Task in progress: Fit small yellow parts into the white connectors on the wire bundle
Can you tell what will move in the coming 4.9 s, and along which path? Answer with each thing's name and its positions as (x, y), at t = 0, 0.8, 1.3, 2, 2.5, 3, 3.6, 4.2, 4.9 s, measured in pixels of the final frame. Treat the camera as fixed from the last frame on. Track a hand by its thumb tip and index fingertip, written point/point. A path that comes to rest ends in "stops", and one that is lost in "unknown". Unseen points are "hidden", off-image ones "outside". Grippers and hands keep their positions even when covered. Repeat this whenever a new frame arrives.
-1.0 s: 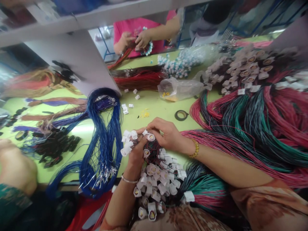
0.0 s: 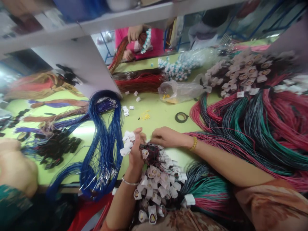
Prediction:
right hand: (150, 139)/(156, 142) (150, 112)/(151, 111) (151, 126)/(151, 124) (152, 134)/(149, 138) (151, 143)/(143, 140) (151, 110)/(148, 109) (153, 112)/(153, 110) (149, 110)/(147, 111) (151, 131)/(148, 134)

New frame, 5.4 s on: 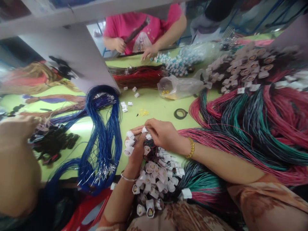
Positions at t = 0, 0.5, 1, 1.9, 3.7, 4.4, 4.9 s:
left hand: (146, 132)/(143, 131) (137, 128)/(138, 131) (136, 128)/(138, 124) (144, 131)/(142, 130) (134, 130)/(137, 134) (147, 133)/(144, 127) (143, 131)/(141, 134)
right hand: (149, 130)/(145, 130) (147, 111)/(144, 112) (143, 105)/(142, 104) (148, 127)/(145, 130) (143, 107)/(141, 108) (150, 124)/(147, 127) (148, 130)/(144, 133)

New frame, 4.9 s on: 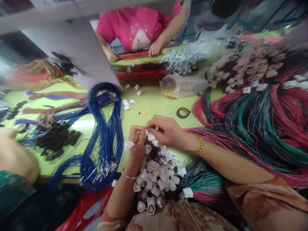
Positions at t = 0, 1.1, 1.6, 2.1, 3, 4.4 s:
left hand: (145, 130)/(143, 132) (141, 129)/(137, 129) (130, 127)/(132, 134) (133, 127)/(140, 133) (137, 125)/(142, 134) (140, 127)/(138, 134)
right hand: (150, 129)/(147, 132) (154, 109)/(151, 110) (152, 109)/(154, 107) (151, 117)/(151, 115) (150, 127)/(145, 130) (144, 140)/(138, 135)

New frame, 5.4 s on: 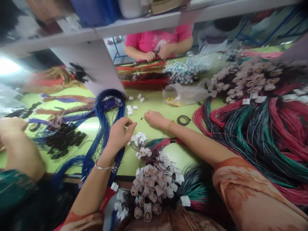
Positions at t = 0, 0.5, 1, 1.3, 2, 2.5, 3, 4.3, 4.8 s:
clear plastic bag of yellow parts: (183, 95) (183, 95) (185, 95) (186, 95) (161, 100) (166, 96) (165, 101) (157, 89) (134, 90)
left hand: (135, 124)/(132, 127) (148, 102)/(149, 105) (156, 108)/(152, 106) (155, 121)/(150, 115) (159, 100)/(161, 99) (145, 115)/(147, 116) (148, 123)/(150, 125) unknown
right hand: (146, 118)/(146, 118) (159, 96)/(159, 99) unknown

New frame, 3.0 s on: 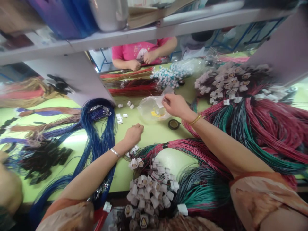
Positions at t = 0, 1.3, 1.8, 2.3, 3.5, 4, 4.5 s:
clear plastic bag of yellow parts: (154, 108) (143, 99) (120, 102) (118, 108) (137, 121) (143, 130) (143, 125)
black tape roll: (174, 124) (174, 124) (174, 124) hidden (172, 123) (147, 117) (145, 122)
right hand: (164, 103)/(165, 105) (152, 102)/(149, 96) (138, 127)/(140, 105) (152, 107)/(144, 97) (168, 127)/(174, 125) (147, 116)/(148, 118) (147, 128)/(147, 129)

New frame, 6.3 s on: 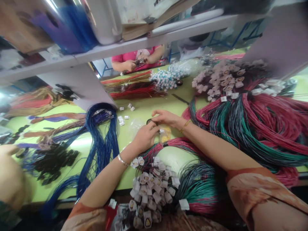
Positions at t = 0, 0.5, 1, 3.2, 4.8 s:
clear plastic bag of yellow parts: (149, 133) (145, 130) (146, 127) (126, 131) (105, 137)
black tape roll: (151, 123) (151, 122) (150, 125) (177, 120) hidden
left hand: (155, 134)/(160, 133) (147, 120)/(145, 120) (147, 119)/(147, 121) (118, 148)/(119, 131) (95, 119)/(94, 120)
right hand: (152, 118)/(153, 115) (148, 123)/(152, 126) (148, 124)/(149, 127) (170, 115)/(165, 110) (93, 127)/(90, 127)

